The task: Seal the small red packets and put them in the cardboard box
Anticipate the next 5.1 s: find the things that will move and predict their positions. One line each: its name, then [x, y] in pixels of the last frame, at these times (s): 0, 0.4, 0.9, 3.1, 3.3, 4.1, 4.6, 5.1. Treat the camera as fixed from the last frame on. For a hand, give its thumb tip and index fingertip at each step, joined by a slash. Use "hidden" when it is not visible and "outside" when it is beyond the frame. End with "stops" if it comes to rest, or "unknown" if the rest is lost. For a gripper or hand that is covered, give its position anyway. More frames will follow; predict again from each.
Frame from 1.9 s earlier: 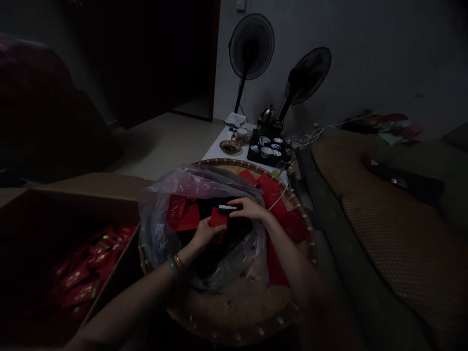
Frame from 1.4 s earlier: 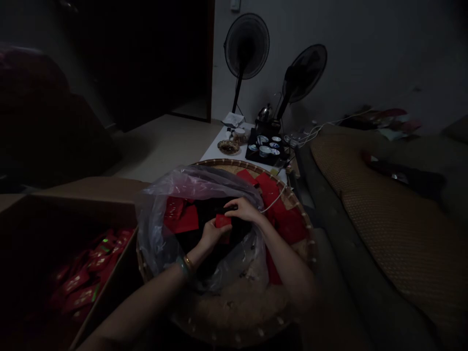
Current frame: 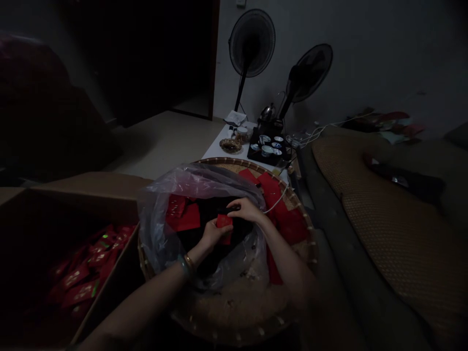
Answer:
small red packet: hidden hidden hidden [194, 214] [214, 218] [222, 223] [221, 225] [219, 228]
left hand: [235, 226]/[229, 223] [234, 226]/[228, 222] [237, 233]/[231, 229] [229, 230]/[232, 229] [215, 217]/[225, 222] [221, 228]/[223, 223] [222, 231]/[224, 226] [218, 227]/[217, 224]
right hand: [228, 215]/[225, 208] [228, 211]/[226, 201] [218, 214]/[223, 217] [202, 221]/[195, 222] [226, 218]/[218, 222] [231, 220]/[228, 209] [227, 223]/[227, 217] [225, 227]/[223, 230]

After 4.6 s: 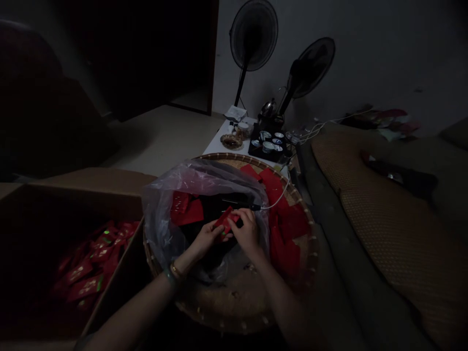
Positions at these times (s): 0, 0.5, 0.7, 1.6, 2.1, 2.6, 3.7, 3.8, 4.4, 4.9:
small red packet: [226, 220] [224, 223] [225, 221] [224, 231] [206, 216] [205, 218] [198, 224] [199, 224] [205, 227] [204, 227]
left hand: [227, 226]/[228, 221] [222, 223]/[222, 219] [215, 215]/[218, 214] [218, 240]/[224, 221] [212, 223]/[204, 206] [213, 225]/[209, 207] [197, 218]/[200, 214] [197, 219]/[200, 214] [204, 223]/[209, 219] [206, 224]/[208, 215]
right hand: [232, 218]/[232, 212] [230, 222]/[228, 225] [228, 223]/[226, 220] [228, 220]/[218, 229] [228, 255]/[215, 231] [218, 248]/[212, 242] [231, 222]/[228, 222] [233, 220]/[229, 221] [230, 214]/[222, 218] [218, 227]/[208, 219]

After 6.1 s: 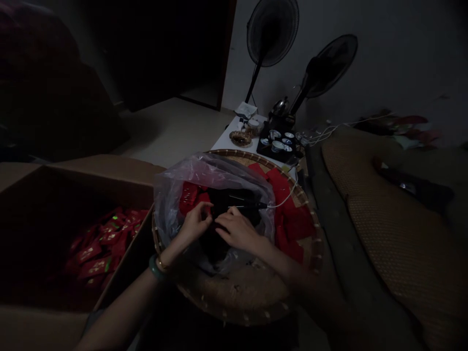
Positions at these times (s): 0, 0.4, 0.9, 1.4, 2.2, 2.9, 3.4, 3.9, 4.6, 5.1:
small red packet: [208, 213] hidden hidden hidden [229, 225] [229, 236] [228, 233] [226, 237] [226, 225] [228, 227]
left hand: [209, 217]/[213, 206] [210, 220]/[214, 210] [215, 225]/[217, 216] [217, 226]/[218, 218] [224, 237]/[224, 234] [235, 247]/[230, 242] [236, 250]/[231, 242] [235, 239]/[232, 236] [221, 229]/[224, 221] [224, 224]/[229, 220]
right hand: [218, 230]/[215, 224] [219, 232]/[219, 223] [223, 227]/[221, 226] [225, 228]/[224, 226] [238, 219]/[240, 224] [228, 229]/[236, 234] [230, 231]/[238, 234] [225, 224]/[235, 230] [236, 235]/[230, 226] [231, 236]/[230, 233]

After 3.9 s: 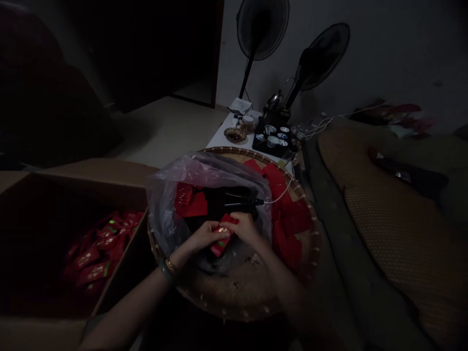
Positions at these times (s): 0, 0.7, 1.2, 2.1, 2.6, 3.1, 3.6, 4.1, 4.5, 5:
small red packet: [222, 236] [222, 224] [225, 225] [222, 248] [217, 243] hidden hidden hidden hidden [218, 225]
left hand: [231, 238]/[229, 234] [218, 228]/[220, 220] [220, 223]/[225, 219] [226, 253]/[225, 237] [218, 257]/[221, 252] [217, 223]/[222, 221] [215, 220]/[220, 212] [214, 219]/[219, 210] [213, 220]/[217, 209] [208, 219]/[215, 215]
right hand: [221, 223]/[231, 228] [234, 233]/[227, 224] [228, 234]/[228, 231] [228, 239]/[225, 237] [230, 231]/[228, 228] [240, 221]/[236, 215] [227, 216]/[223, 211] [225, 226]/[220, 214] [224, 226]/[215, 218] [228, 225]/[222, 223]

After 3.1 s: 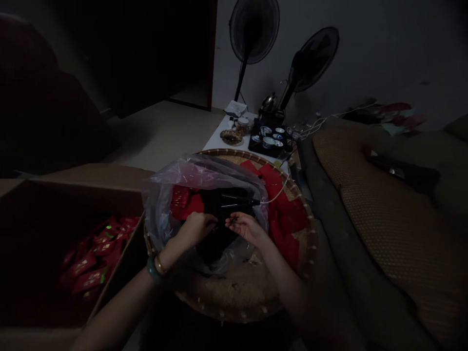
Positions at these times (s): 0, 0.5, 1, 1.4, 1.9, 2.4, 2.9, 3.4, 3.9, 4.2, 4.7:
left hand: [213, 224]/[218, 222] [212, 221]/[216, 213] [210, 221]/[215, 211] [209, 222]/[213, 210] [204, 221]/[212, 217] [208, 226]/[215, 223] [208, 231]/[217, 224] [208, 231]/[216, 225] [207, 225]/[217, 218] [217, 239]/[220, 211] [223, 239]/[220, 234]
right hand: [236, 222]/[233, 216] [223, 217]/[218, 212] [221, 227]/[216, 215] [220, 228]/[211, 220] [225, 226]/[219, 224] [225, 241]/[221, 236] [229, 228]/[228, 225] [219, 227]/[212, 223] [217, 231]/[215, 230] [223, 219]/[221, 220] [219, 227]/[222, 228]

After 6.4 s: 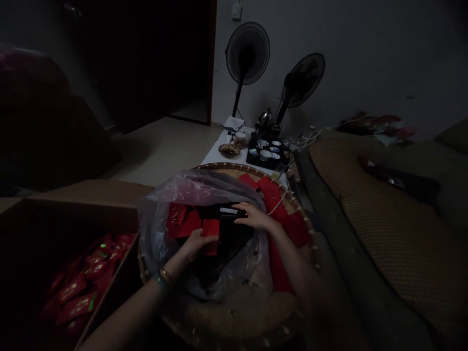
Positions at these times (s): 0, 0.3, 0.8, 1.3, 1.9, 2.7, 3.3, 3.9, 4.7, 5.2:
small red packet: [211, 236] [224, 235] [224, 237] [225, 232] [225, 236] [225, 233] [227, 242] [215, 230] hidden hidden
small red packet: hidden hidden hidden hidden hidden hidden hidden hidden [197, 222] [227, 243]
left hand: [221, 237]/[219, 233] [233, 235]/[229, 233] [236, 233]/[231, 231] [234, 234]/[231, 232] [234, 234]/[231, 232] [234, 236]/[230, 234] [236, 243]/[232, 240] [237, 265]/[239, 252] unknown
right hand: [235, 222]/[230, 206] [234, 225]/[229, 212] [232, 222]/[228, 215] [235, 220]/[231, 210] [233, 225]/[229, 216] [233, 220]/[230, 208] [220, 224]/[224, 227] [220, 216]/[221, 213] [212, 222]/[205, 223] [243, 228]/[233, 217]

